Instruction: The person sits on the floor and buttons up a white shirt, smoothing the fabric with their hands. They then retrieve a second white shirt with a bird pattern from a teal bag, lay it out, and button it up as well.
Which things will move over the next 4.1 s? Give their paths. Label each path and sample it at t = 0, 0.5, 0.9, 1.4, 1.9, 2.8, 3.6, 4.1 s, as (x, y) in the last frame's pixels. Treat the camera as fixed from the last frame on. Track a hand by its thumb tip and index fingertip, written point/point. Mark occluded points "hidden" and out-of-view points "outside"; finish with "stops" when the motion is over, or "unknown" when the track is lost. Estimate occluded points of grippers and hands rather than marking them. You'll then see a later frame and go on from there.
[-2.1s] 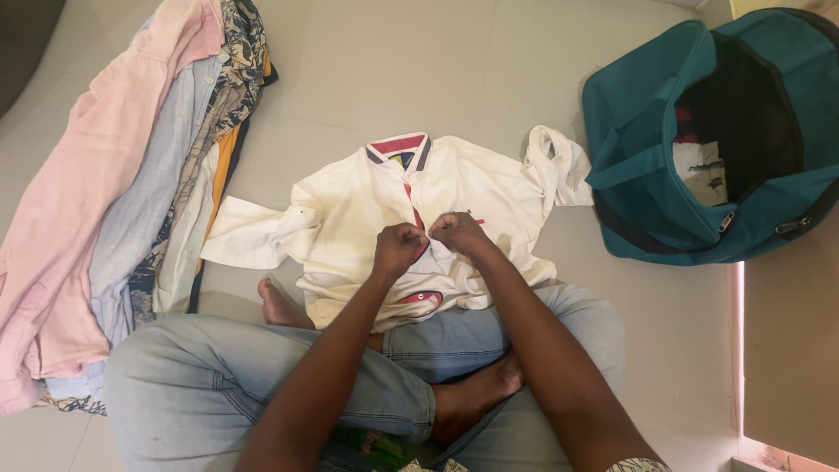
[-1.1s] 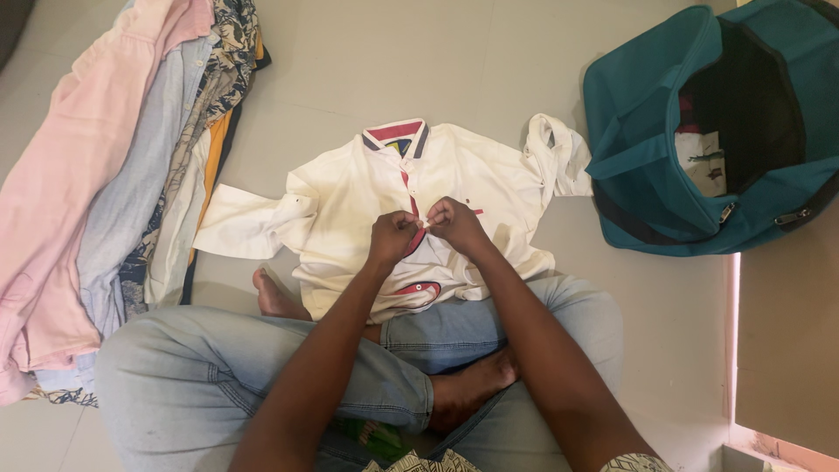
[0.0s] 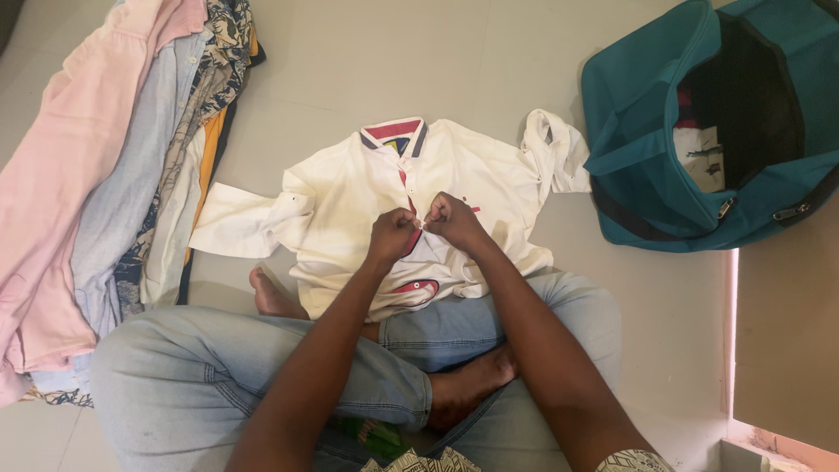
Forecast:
left hand: (416, 222)/(415, 222) (414, 223)/(414, 219) (420, 227)/(399, 191) (425, 233)/(393, 208) (424, 245)/(402, 200) (426, 238)/(416, 205) (419, 217)/(412, 212) (412, 213)/(412, 213)
right hand: (423, 226)/(434, 216) (437, 215)/(439, 211) (440, 201)/(443, 186) (442, 228)/(454, 209) (428, 225)/(436, 213) (427, 208)/(429, 204) (425, 214)/(424, 209) (423, 211)/(423, 207)

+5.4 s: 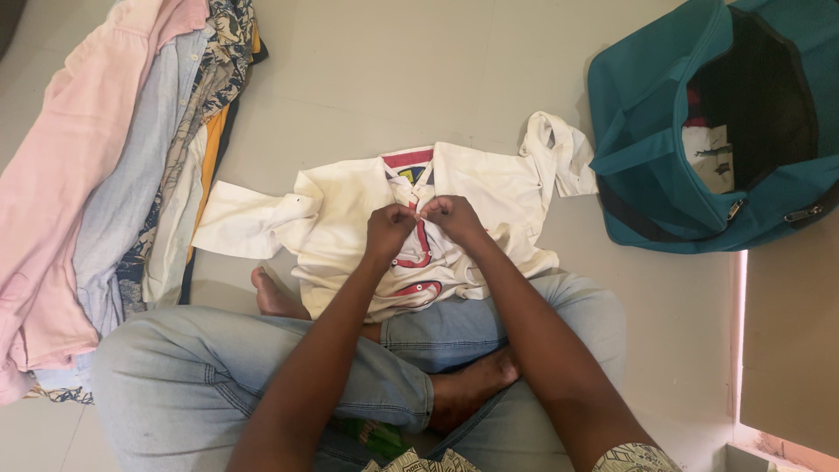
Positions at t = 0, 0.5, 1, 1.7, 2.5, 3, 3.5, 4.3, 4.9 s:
white shirt with red collar trim: (418, 226) (420, 227) (420, 227) (418, 227) (420, 226) (418, 226) (421, 220) (405, 178) (392, 175)
left hand: (417, 217)/(414, 217) (414, 217)/(418, 216) (416, 216)/(417, 216) (420, 215)/(418, 208) (412, 217)/(410, 209) (396, 213)/(392, 207) (437, 247)/(427, 212) (393, 178)/(367, 140) (313, 235)/(305, 210)
right hand: (424, 215)/(424, 217) (426, 219)/(427, 216) (426, 217)/(426, 213) (427, 206)/(434, 220) (434, 209)/(432, 213) (434, 224)/(442, 209) (455, 197)/(463, 171) (428, 214)/(426, 189) (440, 209)/(438, 185)

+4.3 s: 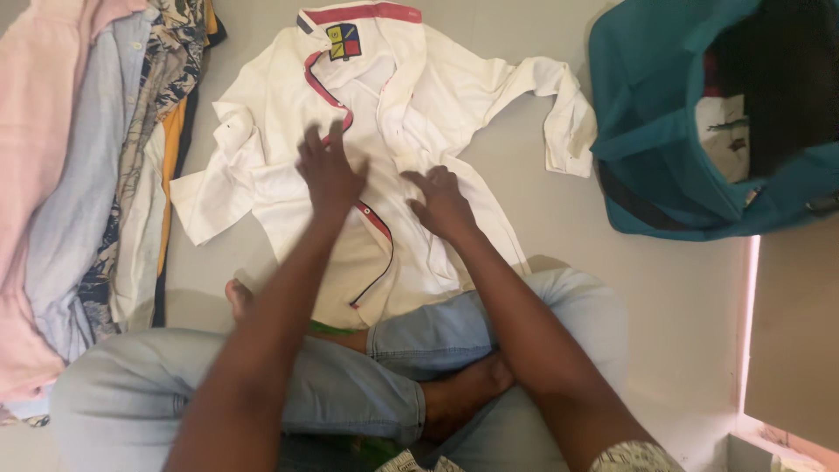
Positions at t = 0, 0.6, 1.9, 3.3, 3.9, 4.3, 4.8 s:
white shirt with red collar trim: (383, 164) (368, 160) (372, 164) (380, 179) (387, 165) (387, 140) (392, 151)
left hand: (370, 163)/(338, 121) (286, 230)/(275, 204) (323, 218)/(283, 193) (438, 123)/(428, 104) (458, 251)/(461, 207) (448, 218)/(452, 173) (375, 281)/(387, 264)
right hand: (409, 204)/(406, 177) (423, 197)/(420, 170) (437, 197)/(442, 176) (445, 170)/(452, 171) (469, 163)/(474, 165) (465, 202)/(476, 198) (516, 215)/(521, 206)

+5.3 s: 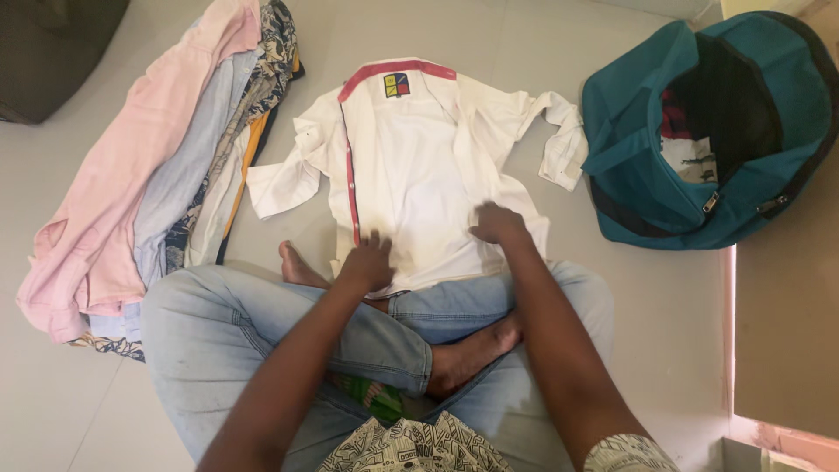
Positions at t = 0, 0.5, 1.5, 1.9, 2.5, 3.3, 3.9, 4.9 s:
white shirt with red collar trim: (419, 177) (419, 189) (422, 210) (418, 211) (425, 217) (411, 207) (356, 112) (654, 138)
left hand: (397, 268)/(389, 235) (395, 249)/(385, 211) (390, 139)/(376, 111) (384, 129)/(383, 128) (399, 204)/(377, 181) (383, 120)/(385, 111) (317, 61)/(293, 11) (487, 208)/outside
right hand: (468, 231)/(475, 213) (454, 217)/(462, 186) (464, 203)/(470, 196) (460, 200)/(467, 194) (465, 219)/(474, 210) (478, 192)/(477, 189) (520, 202)/(514, 200) (457, 231)/(593, 158)

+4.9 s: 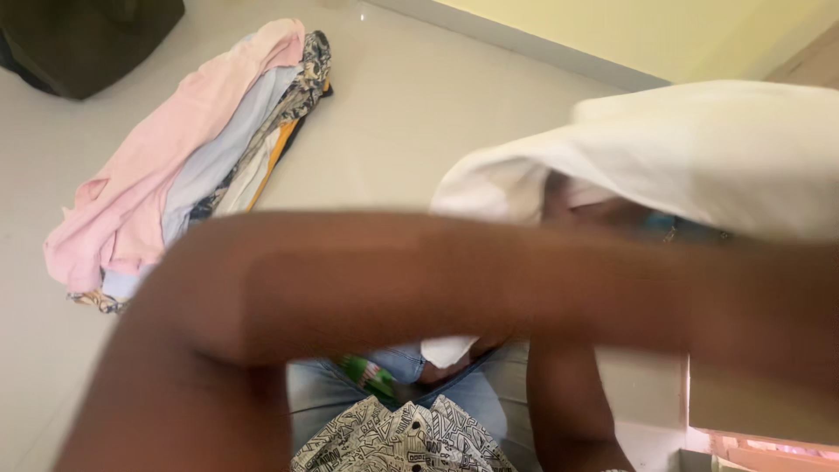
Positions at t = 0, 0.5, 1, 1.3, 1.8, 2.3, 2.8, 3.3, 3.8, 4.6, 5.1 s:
white shirt with red collar trim: (669, 157) (569, 263) (222, 141) (194, 144) (236, 115) stops
white bird-pattern shirt: (673, 211) (673, 211) (673, 211) (673, 211) (673, 211) (673, 211) (659, 230) (666, 255) (674, 223) (489, 165) (436, 212)
left hand: (561, 170)/(528, 16) (480, 364)/(488, 242) (125, 234)/(77, 163) (124, 229)/(104, 185) (225, 185)/(188, 145) (375, 264)/(375, 243) (381, 273)/(382, 252) (380, 272)/(382, 254) (382, 270)/(382, 251) (376, 266)/(374, 245) (399, 256)/(397, 229)
right hand: (541, 180)/(651, 131) (461, 167)/(511, 113) (337, 61)/(362, 48) (310, 171)/(321, 159) (520, 234)/(525, 227) (631, 228)/(655, 233) (637, 228)/(643, 232) (630, 248)/(634, 212) (701, 211)/(709, 202) (544, 142)/(557, 124) (477, 221)/(493, 203)

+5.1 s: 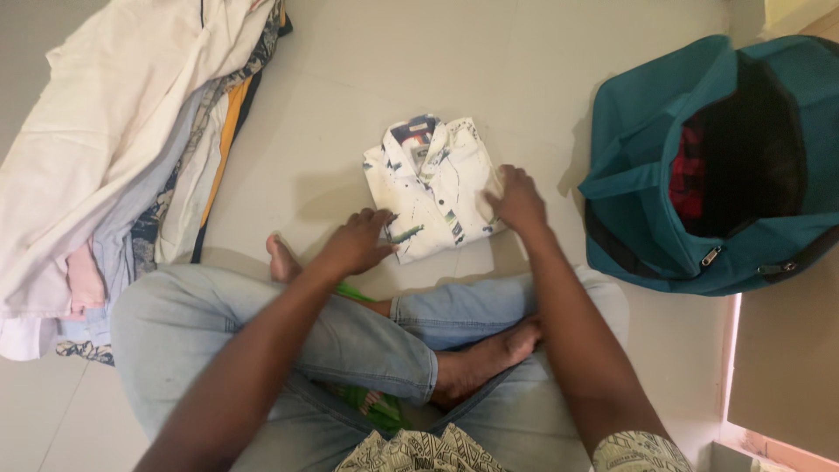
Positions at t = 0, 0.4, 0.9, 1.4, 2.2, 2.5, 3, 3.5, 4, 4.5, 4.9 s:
white bird-pattern shirt: (433, 187) (432, 219) (429, 225) (438, 226) (436, 127) (414, 117) (403, 107) (402, 106) (402, 110) (417, 113) (425, 128)
left hand: (393, 250)/(387, 216) (381, 226)/(377, 211) (402, 219)/(397, 204) (428, 256)/(426, 203) outside (406, 90)/(378, 36) (407, 203)/(375, 182) (432, 195)/(420, 182) (402, 176)/(399, 176) (420, 191)/(412, 187) (375, 181)/(372, 182)
right hand: (484, 194)/(502, 169) (475, 210)/(500, 201) (451, 210)/(455, 185) (451, 244)/(441, 203) (447, 249)/(430, 243) (460, 208)/(453, 209) (436, 207)/(437, 183) (435, 201)/(435, 195) (524, 151)/(524, 148) (500, 183)/(508, 166) (440, 210)/(452, 176)

